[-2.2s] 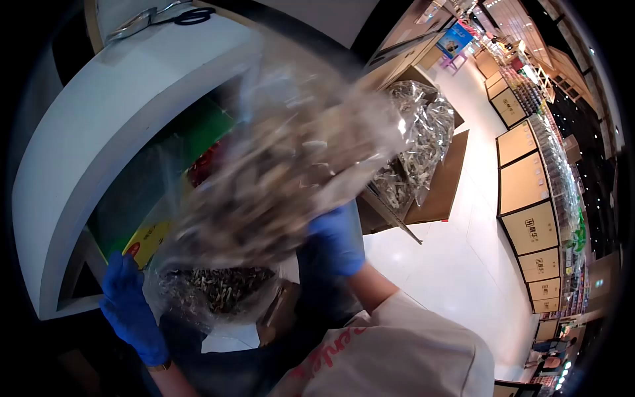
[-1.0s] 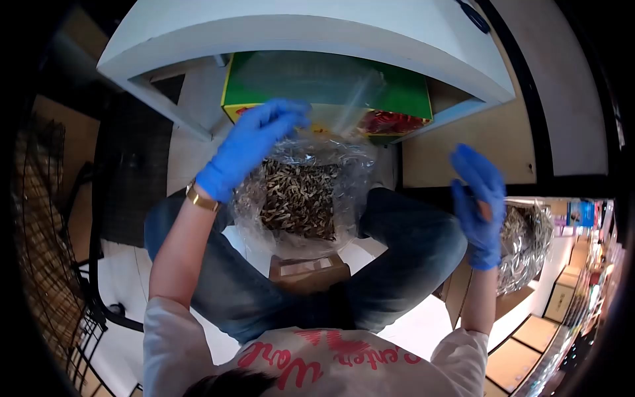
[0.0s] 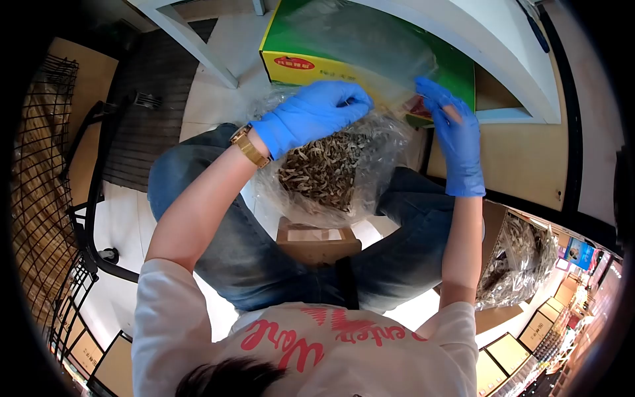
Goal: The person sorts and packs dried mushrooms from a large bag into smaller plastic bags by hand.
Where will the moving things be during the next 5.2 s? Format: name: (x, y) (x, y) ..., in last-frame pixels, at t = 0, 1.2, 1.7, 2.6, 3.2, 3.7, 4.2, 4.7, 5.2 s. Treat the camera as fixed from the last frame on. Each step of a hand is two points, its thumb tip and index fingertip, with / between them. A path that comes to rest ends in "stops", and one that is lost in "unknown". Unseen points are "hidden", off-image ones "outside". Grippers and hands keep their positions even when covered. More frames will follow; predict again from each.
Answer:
clear plastic zip bag: (362, 60) (367, 81) (317, 77) (322, 116) (320, 125) (318, 156) (360, 170) (354, 155) (351, 173)
left hand: (362, 111)/(365, 106) (318, 48)/(322, 43) (318, 74)/(324, 63) (333, 92)/(337, 90) (352, 126)/(343, 140) (367, 153)/(363, 159) (388, 146)/(397, 150) (387, 153)/(395, 157) (380, 160)/(380, 168)
right hand: (428, 103)/(426, 88) (393, 116)/(396, 101) (398, 127)/(398, 96) (372, 138)/(374, 111) (361, 153)/(362, 138) (363, 164)/(362, 149) (399, 157)/(389, 137) (383, 162)/(383, 145) (385, 163)/(384, 154)

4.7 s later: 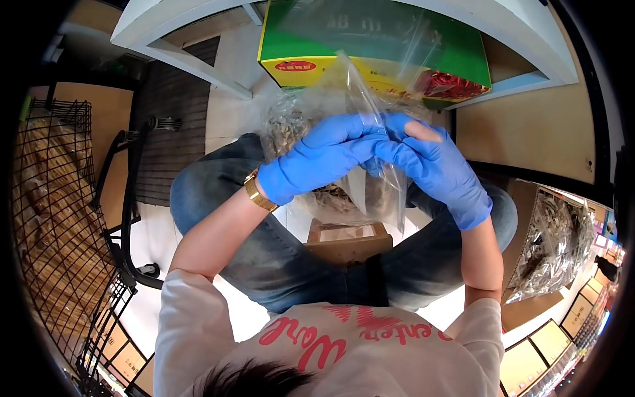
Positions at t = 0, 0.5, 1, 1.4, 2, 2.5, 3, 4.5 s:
clear plastic zip bag: (357, 149) (358, 169) (363, 164) (365, 166) (357, 142) (362, 131) (356, 117) (337, 147)
left hand: (384, 142)/(395, 145) (378, 151)/(380, 160) (375, 173)/(377, 177) (376, 171)/(372, 179) (359, 141)/(349, 151) (370, 184)/(362, 186) (366, 293)/(388, 273) (362, 208)/(406, 166)
right hand: (381, 153)/(380, 135) (388, 154)/(385, 144) (381, 169)/(377, 162) (380, 177)/(372, 169) (389, 166)/(383, 157) (360, 129)/(337, 116) (356, 182)/(344, 119) (338, 206)/(330, 170)

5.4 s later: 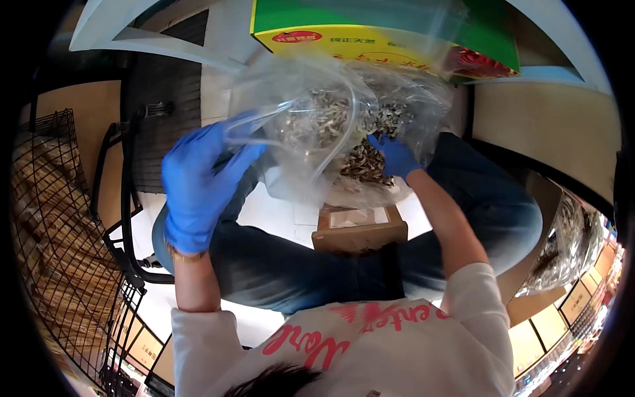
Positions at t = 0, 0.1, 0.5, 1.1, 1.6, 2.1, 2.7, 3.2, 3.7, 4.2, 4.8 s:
clear plastic zip bag: (298, 124) (276, 123) (300, 123) (338, 133) (345, 166) (340, 178) (351, 185) (356, 184) (364, 180) (377, 177) (404, 180)
handful of dried mushrooms: hidden hidden hidden hidden (392, 141) (426, 159) (374, 171) (375, 168) hidden hidden hidden
left hand: (259, 154)/(253, 129) (231, 151)/(223, 126) (264, 143)/(261, 121) (305, 152)/(302, 123) (327, 149)/(316, 133) (320, 162)/(314, 147) (329, 169)/(330, 155) (341, 172)/(337, 158) (343, 171)/(338, 155) (347, 173)/(342, 157) (242, 63)/(248, 56)
right hand: (382, 169)/(370, 137) (372, 167)/(360, 133) (356, 175)/(348, 150) (359, 155)/(367, 135) (374, 154)/(392, 129) (411, 166)/(431, 128) (375, 190)/(365, 138) (385, 181)/(373, 143) (410, 171)/(391, 148) (410, 151)/(412, 127) (422, 141)/(413, 133)

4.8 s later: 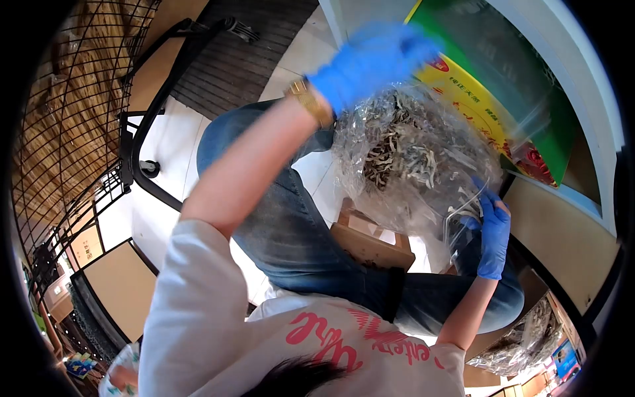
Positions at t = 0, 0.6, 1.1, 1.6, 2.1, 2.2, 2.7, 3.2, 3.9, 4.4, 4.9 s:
clear plastic zip bag: (451, 218) (455, 202) (451, 193) (452, 195) (448, 196) (449, 197) (449, 198) (453, 201) (441, 189) (434, 179) (430, 174)
left hand: (438, 58)/(429, 53) (336, 95)/(341, 88) (340, 98)/(339, 91) (341, 95)/(339, 93) (341, 116)/(341, 107) (341, 118)/(342, 113) (348, 108)/(345, 108) (395, 118)/(403, 119) (321, 92)/(322, 91) (332, 123)/(338, 108) (330, 115)/(332, 111)
right hand: (481, 197)/(476, 187) (487, 197)/(486, 187) (483, 194)/(480, 188) (480, 192)/(478, 184) (476, 196)/(473, 189) (476, 196)/(473, 192) (476, 198)/(474, 193) (477, 198)/(475, 192) (469, 187)/(467, 189) (465, 179)/(461, 174) (464, 181)/(460, 173)

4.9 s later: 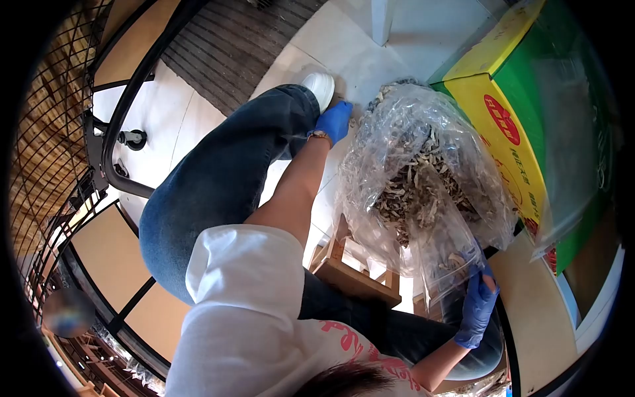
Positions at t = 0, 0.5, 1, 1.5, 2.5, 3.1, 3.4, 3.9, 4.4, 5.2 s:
clear plastic zip bag: (444, 250) (444, 251) (463, 279) (480, 304) (444, 301) (428, 248) (437, 248) (450, 241) (444, 243) (441, 261)
handful of dried mushrooms: hidden hidden hidden hidden hidden hidden hidden hidden (443, 204) (487, 323)
left hand: (346, 119)/(349, 114) (355, 125)/(356, 116) (366, 98)/(365, 88) (441, 240)/(469, 236) (433, 283)/(437, 279) (429, 238)/(438, 237) (431, 236)/(457, 231) (442, 227)/(478, 218) (451, 223)/(479, 223) (450, 244)/(475, 238)
right hand: (476, 273)/(476, 261) (476, 273)/(475, 261) (482, 289)/(484, 278) (497, 303)/(495, 295) (461, 317)/(469, 308) (428, 214)/(445, 201) (430, 202)/(451, 193) (434, 194)/(455, 176) (420, 210)/(434, 202) (473, 324)/(495, 306)

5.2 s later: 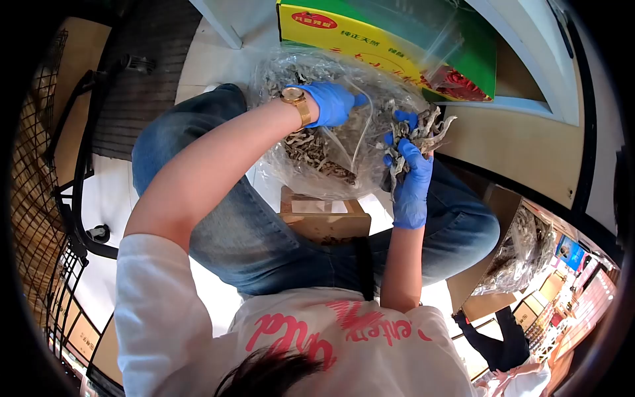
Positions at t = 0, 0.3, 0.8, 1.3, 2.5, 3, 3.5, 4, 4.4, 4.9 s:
clear plastic zip bag: (347, 134) (345, 134) (343, 129) (310, 118) (311, 112) (313, 109) (310, 112) (314, 125) (348, 134) (344, 140)
handful of dried mushrooms: (419, 134) (377, 119) (364, 125) hidden hidden hidden hidden hidden hidden hidden
handful of dried mushrooms: hidden hidden hidden hidden hidden (341, 114) (339, 107) (365, 126) (388, 117) (371, 138)
left hand: (334, 111)/(361, 101) (336, 117)/(346, 111) (343, 118)/(341, 117) (314, 88)/(313, 86) (310, 95)/(319, 82) (312, 92)/(316, 86) (310, 94)/(314, 86) (310, 96)/(325, 89) (341, 115)/(350, 110) (339, 116)/(338, 116)
right hand: (404, 141)/(411, 117) (358, 130)/(370, 113) (354, 141)/(367, 117) (357, 149)/(355, 146) (338, 138)/(344, 133) (360, 95)/(344, 99) (356, 94)/(340, 91) (382, 118)/(368, 108) (401, 115)/(400, 99) (362, 140)/(367, 119)

